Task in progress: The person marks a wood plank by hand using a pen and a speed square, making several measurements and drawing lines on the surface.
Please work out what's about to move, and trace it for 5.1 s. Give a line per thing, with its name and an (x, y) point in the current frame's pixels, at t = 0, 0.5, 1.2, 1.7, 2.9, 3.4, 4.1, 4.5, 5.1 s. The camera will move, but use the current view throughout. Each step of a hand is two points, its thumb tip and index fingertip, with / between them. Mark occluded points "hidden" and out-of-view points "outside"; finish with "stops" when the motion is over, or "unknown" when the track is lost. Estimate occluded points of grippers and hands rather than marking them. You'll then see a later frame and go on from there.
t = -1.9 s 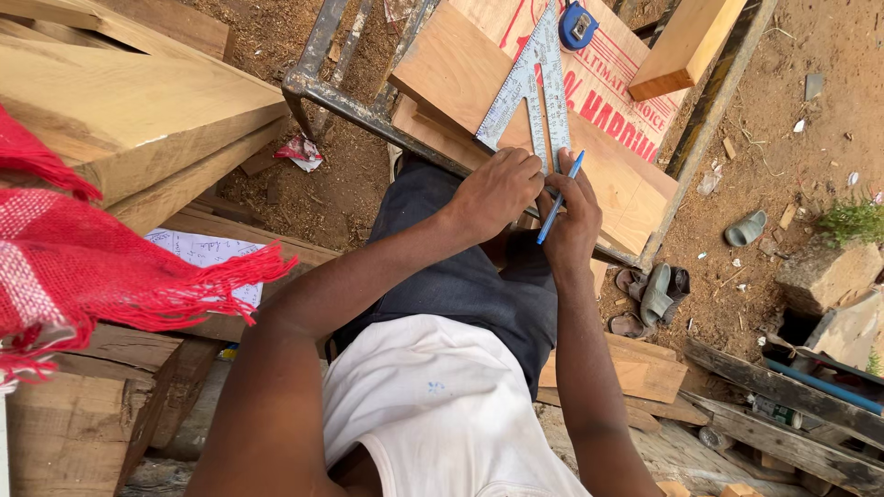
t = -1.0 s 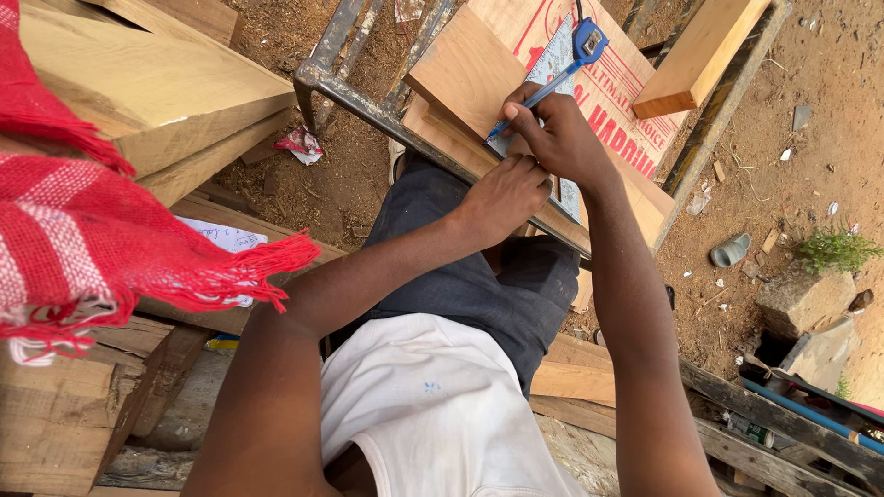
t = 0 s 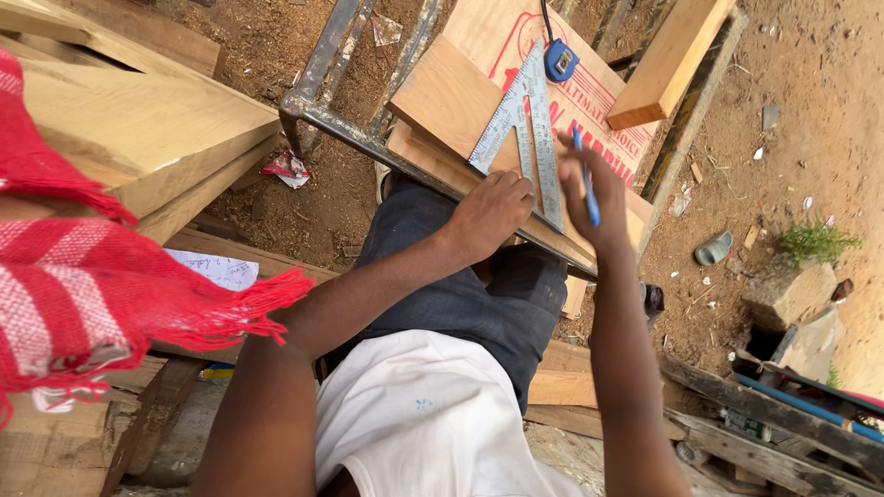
metal speed square: (525, 127) (500, 103) (499, 105) (509, 98) (462, 98) (279, 48) (437, 100) (577, 178) (608, 224)
blue pen: (586, 177) (537, 202) (571, 187) (480, 83) (668, 78) (463, 54) (590, 225) (638, 288) (630, 322)
light wood plank with swirled grain: (517, 152) (527, 163) (521, 166) (521, 173) (558, 174) (568, 170) (661, 209) (584, 212) (594, 209)
left hand: (514, 212)/(521, 205) (492, 190)/(494, 188) (487, 185)/(487, 182) (476, 183)/(481, 179) (424, 157)/(434, 137) (295, 138)/(277, 128) (424, 199)/(409, 180) (542, 241)/(543, 216) (566, 262)/(565, 246)
right hand: (558, 166)/(565, 158) (508, 199)/(524, 191) (551, 168)/(548, 154) (450, 102)/(451, 114) (626, 52)/(639, 35) (413, 100)/(464, 8) (728, 306)/(740, 253) (647, 273)/(644, 261) (638, 305)/(632, 295)

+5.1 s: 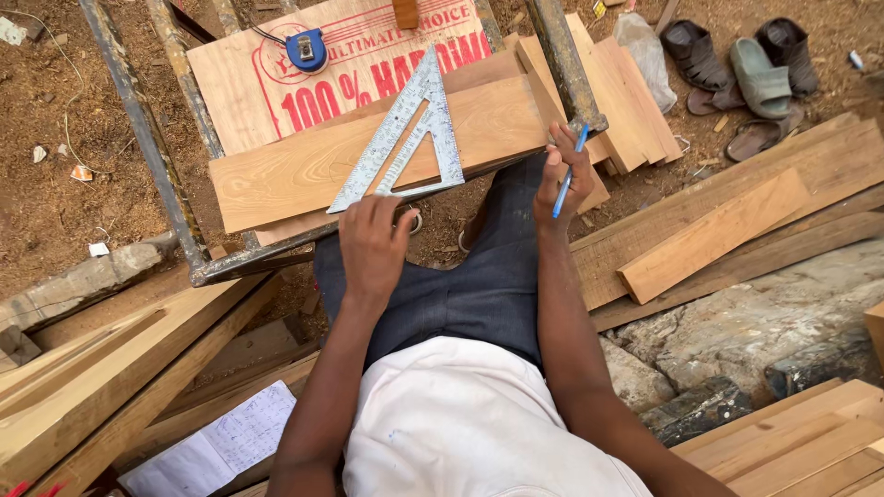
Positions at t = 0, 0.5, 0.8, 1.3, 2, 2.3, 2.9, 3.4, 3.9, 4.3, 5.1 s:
metal speed square: (410, 145) (422, 131) (420, 128) (414, 128) (411, 126) (440, 121) (466, 114) (466, 115) (462, 111) (454, 119) (428, 127)
blue pen: (569, 171) (543, 161) (545, 137) (487, 102) (518, 189) (561, 220) (576, 218) (558, 114) (535, 87) (542, 118) (520, 136)
light wood plank with swirled grain: (380, 155) (390, 150) (384, 148) (370, 157) (375, 150) (380, 149) (391, 149) (388, 150) (380, 162) (375, 151) (337, 146)
left hand: (413, 212)/(397, 203) (436, 187)/(444, 168) (436, 184)/(442, 167) (427, 183)/(446, 166) (424, 183)/(443, 163) (453, 177)/(471, 155) (475, 173)/(496, 150) (476, 173)/(497, 149) (477, 167)/(495, 143) (463, 177)/(484, 156) (435, 188)/(453, 169)
right hand: (551, 152)/(548, 144) (510, 153)/(524, 140) (528, 130)/(530, 103) (469, 100)/(469, 95) (498, 188)/(495, 184) (541, 209)/(535, 203) (558, 205)/(552, 197) (541, 101)/(535, 93) (521, 79)/(515, 72) (535, 105)/(522, 97) (514, 126)/(504, 114)

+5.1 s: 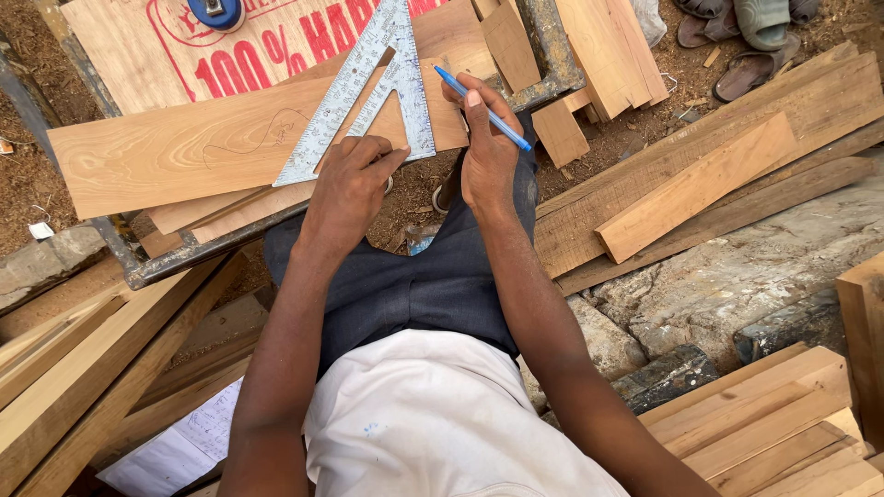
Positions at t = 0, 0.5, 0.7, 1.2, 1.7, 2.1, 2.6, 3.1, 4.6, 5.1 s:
metal speed square: (370, 104) (364, 105) (363, 106) (364, 107) (291, 128) (292, 130) (278, 117) (278, 117) (188, 166) (192, 163)
blue pen: (482, 108) (463, 84) (468, 106) (479, 178) (464, 131) (474, 139) (496, 89) (383, 87) (282, 174) (283, 177)
light wood plank with swirled grain: (260, 135) (250, 146) (246, 148) (245, 151) (230, 154) (230, 156) (274, 145) (246, 157) (227, 165) (233, 167)
left hand: (386, 175)/(405, 152) (382, 175)/(402, 154) (380, 175)/(402, 155) (381, 173)/(405, 153) (323, 195)/(334, 170) (288, 195)/(255, 164) (304, 211)/(239, 152) (226, 273)/(151, 259) (264, 227)/(247, 203) (270, 221)/(259, 203)
right hand: (473, 97)/(463, 80) (441, 73)/(437, 61) (443, 96)/(439, 89) (457, 157)/(451, 152) (442, 127)/(440, 116) (442, 128)/(441, 107) (473, 101)/(471, 76) (333, 100)/(373, 41) (284, 191)/(247, 171) (281, 190)/(230, 165)

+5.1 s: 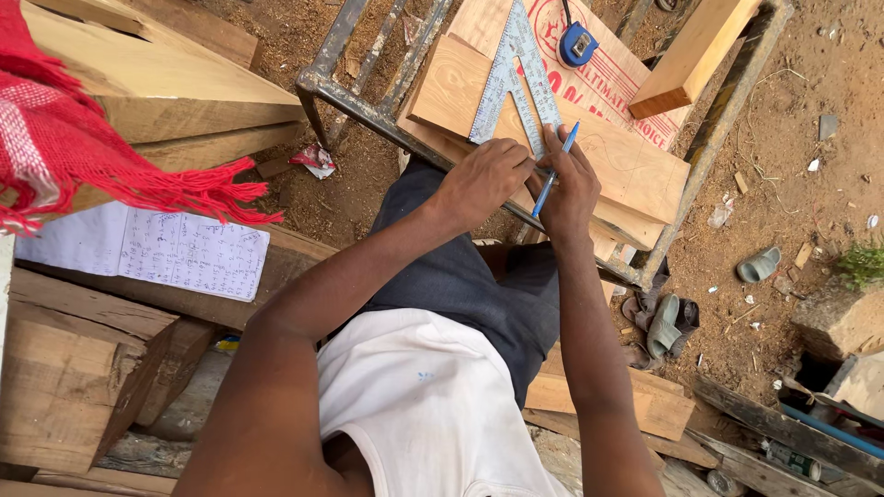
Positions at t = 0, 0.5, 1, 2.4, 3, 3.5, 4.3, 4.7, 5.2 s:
metal speed square: (517, 90) (514, 85) (515, 92) (516, 119) (508, 115) (362, 103) (378, 90) (470, 96) (514, 99)
blue pen: (555, 170) (555, 167) (580, 162) (500, 44) (663, 179) (603, 159) (671, 247) (737, 411) (654, 338)
light wood plank with swirled grain: (550, 130) (550, 130) (550, 130) (550, 130) (553, 146) (540, 150) (602, 202) (726, 359) (639, 291)
left hand: (514, 177)/(525, 163) (513, 177)/(524, 164) (515, 176)/(522, 169) (502, 181)/(527, 164) (479, 165)/(502, 156) (339, 162)/(344, 138) (336, 148)/(343, 127) (426, 138)/(441, 116) (468, 152)/(482, 136)
right hand: (528, 167)/(546, 128) (524, 166)/(541, 139) (551, 158)/(553, 140) (481, 74)/(487, 72) (633, 180)/(643, 154) (578, 187)/(580, 146) (638, 259)/(666, 237) (712, 387)/(729, 397) (649, 322)/(659, 326)

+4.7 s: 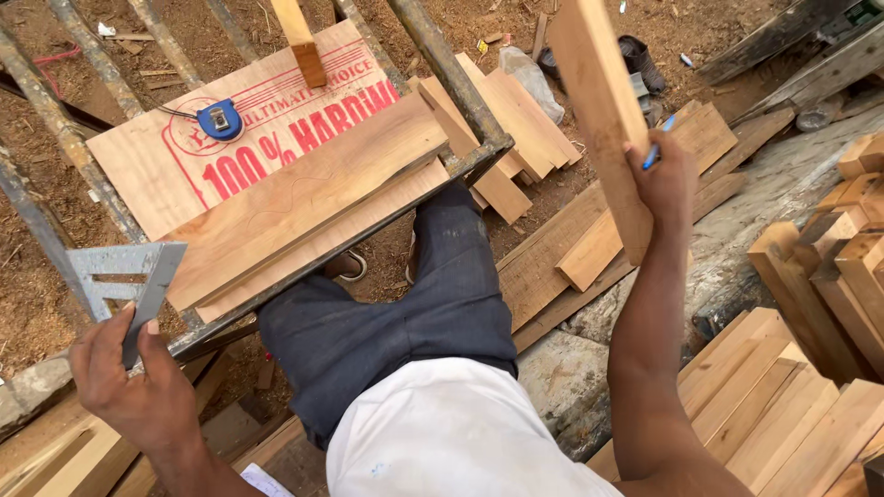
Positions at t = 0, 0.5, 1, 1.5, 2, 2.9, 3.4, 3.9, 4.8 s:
metal speed square: (127, 283) (151, 247) (316, 196) (230, 211) (247, 236) (226, 225) (225, 226) (220, 225) (215, 225)
blue pen: (659, 142) (570, 153) (548, 189) (512, 160) (430, 190) (358, 168) (362, 169) (363, 165) (368, 158)
light wood plank with swirled grain: (608, 117) (519, 142) (507, 140) stops
left hand: (146, 334)/(133, 314) (185, 302)/(176, 285) (330, 248)/(341, 226) (250, 245)/(230, 240) (239, 278)/(244, 286) (226, 267)/(234, 272) (226, 265)/(233, 273) (222, 265)/(230, 272) (218, 267)/(226, 274)
right hand: (621, 150)/(644, 138) (552, 150)/(563, 142) (529, 187)/(529, 181) (490, 161)/(491, 151) (417, 183)/(404, 177) (334, 193)/(335, 186) (336, 189)/(338, 184) (341, 187)/(341, 182) (340, 179)/(342, 173)

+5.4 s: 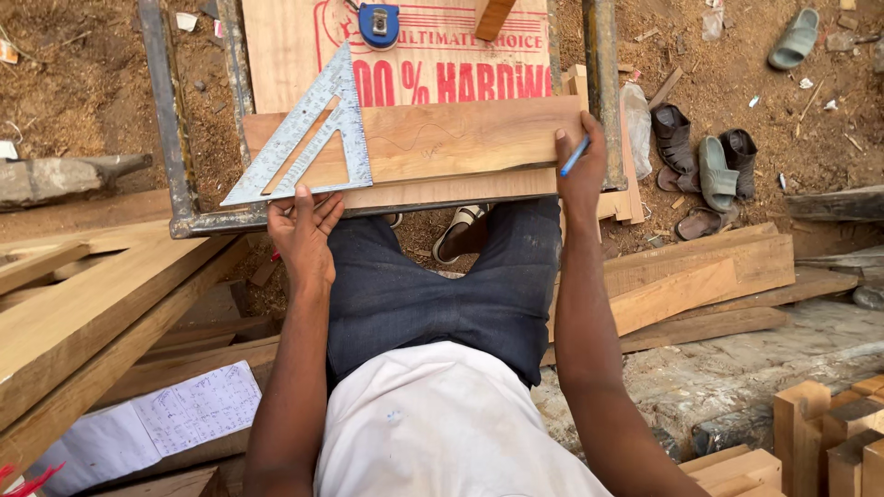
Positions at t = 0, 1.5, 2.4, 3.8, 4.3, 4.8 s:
metal speed square: (314, 144) (442, 134) (448, 134) (440, 135) (440, 135) (477, 137)
blue pen: (575, 155) (541, 180) (541, 180) (521, 146) (526, 243) (532, 262)
wood plank with darker streaks: (414, 144) (365, 139) (360, 138) (362, 141) (356, 139) (355, 134)
left hand: (301, 187)/(301, 196) (427, 176)/(417, 181) (427, 175)/(421, 181) (424, 174)/(419, 182) (423, 174)/(416, 182) (461, 172)/(450, 180)
right hand: (569, 132)/(587, 115) (523, 157)/(552, 134) (522, 159)/(551, 135) (499, 141)/(497, 133) (505, 236)/(504, 223) (513, 250)/(514, 239)

